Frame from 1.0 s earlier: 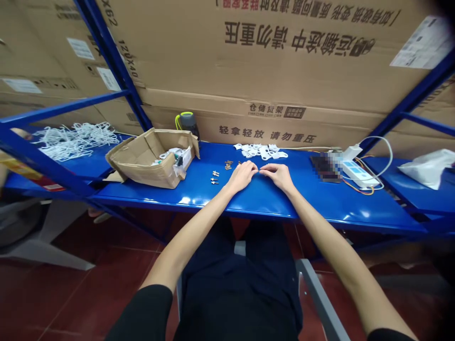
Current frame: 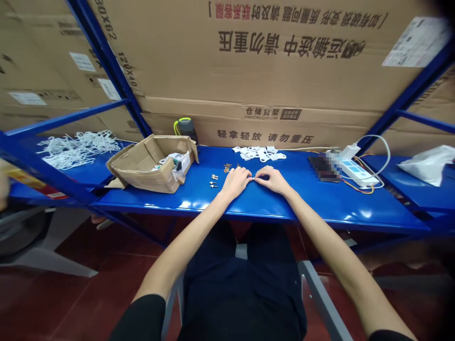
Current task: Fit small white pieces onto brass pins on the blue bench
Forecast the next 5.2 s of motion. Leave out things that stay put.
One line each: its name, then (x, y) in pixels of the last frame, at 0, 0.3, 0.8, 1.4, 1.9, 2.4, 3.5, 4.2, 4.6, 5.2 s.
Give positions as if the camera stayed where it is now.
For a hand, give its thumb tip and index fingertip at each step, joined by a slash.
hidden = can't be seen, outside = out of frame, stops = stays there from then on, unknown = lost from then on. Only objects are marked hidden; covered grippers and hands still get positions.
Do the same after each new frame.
left hand: (252, 177)/(251, 178) (243, 185)/(246, 182) (243, 184)/(246, 181) (243, 185)/(246, 181) (241, 181)/(244, 177) (240, 177)/(245, 176) (254, 168)/(254, 169) stops
right hand: (256, 179)/(256, 181) (253, 186)/(252, 186) (252, 184)/(251, 185) (264, 188)/(258, 181) (264, 172)/(261, 167) (266, 171)/(264, 171) (262, 168)/(261, 167) stops

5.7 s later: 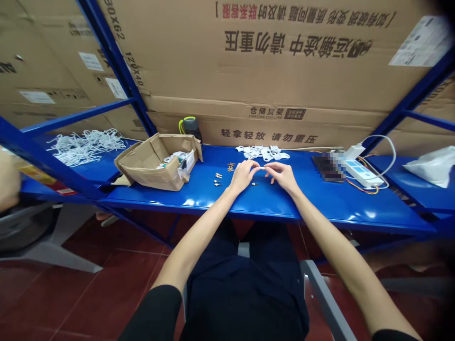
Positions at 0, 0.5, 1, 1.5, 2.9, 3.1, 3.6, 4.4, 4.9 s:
brass pin: (260, 168) (261, 167) (261, 168) (262, 168) (258, 172) (256, 179) stops
small white piece: (264, 168) (263, 167) (263, 168) (262, 168) (258, 172) (256, 179) stops
left hand: (260, 167)/(260, 169) (259, 167)/(259, 169) (259, 166)/(259, 168) (261, 168)/(261, 169) (254, 172)/(258, 169) (246, 175)/(252, 172) (245, 182)/(250, 180) (246, 183)/(249, 180) (243, 179)/(246, 176)
right hand: (265, 168)/(263, 167) (265, 168)/(264, 167) (264, 168)/(264, 168) (263, 169)/(263, 169) (260, 172)/(259, 174) (256, 178)/(257, 181) (256, 179)/(254, 182) (265, 188)/(259, 181) (271, 181)/(266, 175)

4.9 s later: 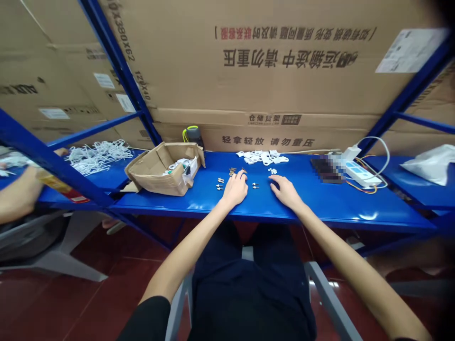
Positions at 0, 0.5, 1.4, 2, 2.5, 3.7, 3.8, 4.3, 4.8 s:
left hand: (244, 183)/(247, 180) (243, 181)/(248, 174) (254, 172)/(255, 170) (258, 174)/(258, 169) (259, 174)/(259, 174) (260, 176)/(260, 179) (261, 177)/(260, 180) (259, 176)/(259, 178) (257, 176)/(257, 176)
right hand: (271, 184)/(266, 178) (275, 169)/(271, 166) (268, 176)/(267, 177) (261, 176)/(260, 176) (263, 174)/(263, 174) (262, 177)/(263, 176) stops

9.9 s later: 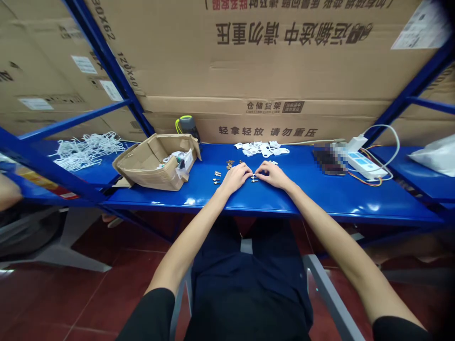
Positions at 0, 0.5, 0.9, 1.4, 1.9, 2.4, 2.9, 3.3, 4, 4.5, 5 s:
left hand: (252, 173)/(252, 174) (252, 174)/(251, 175) (251, 174)/(251, 175) (250, 172)/(252, 174) (251, 173)/(252, 174) (251, 172)/(252, 174) (251, 172)/(252, 174) (240, 167)/(243, 167) (236, 168)/(240, 164) (237, 166)/(242, 162) (242, 165)/(244, 167)
right hand: (256, 175)/(255, 175) (256, 175)/(257, 177) (256, 175)/(256, 177) (257, 174)/(255, 176) (257, 175)/(255, 176) (257, 174)/(256, 175) (257, 174)/(255, 175) (257, 174)/(257, 175) (261, 172)/(261, 174) (258, 173)/(257, 175) (278, 164)/(275, 165)

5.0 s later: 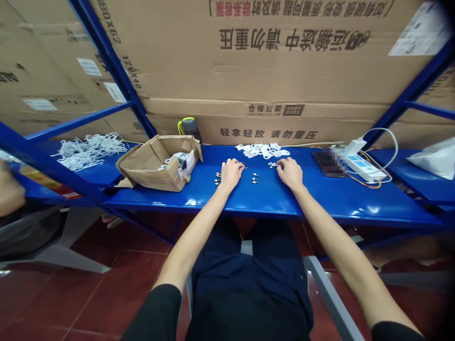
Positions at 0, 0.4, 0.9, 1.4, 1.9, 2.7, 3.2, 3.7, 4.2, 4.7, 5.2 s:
brass pin: (245, 168) (250, 167) (254, 165) (255, 167) (256, 167) (255, 169) stops
small white piece: hidden (270, 165) (258, 167) (258, 168) (258, 167) (257, 171) stops
left hand: (243, 166)/(245, 169) (247, 166)/(248, 168) (252, 164)/(254, 165) (253, 165)/(255, 167) (254, 165)/(257, 166) (254, 168)/(255, 170) (256, 173)/(256, 176) (255, 174)/(256, 177) (256, 175)/(257, 177) (256, 172)/(256, 174) (255, 171)/(257, 171)
right hand: (278, 166)/(275, 166) (271, 167)/(270, 169) (260, 168)/(259, 167) (259, 170)/(259, 168) (260, 170)/(258, 168) (260, 172)/(257, 172) (260, 176)/(259, 175) (260, 175)/(258, 174) (261, 176)/(259, 175) (259, 174)/(257, 175) (259, 171)/(259, 173)

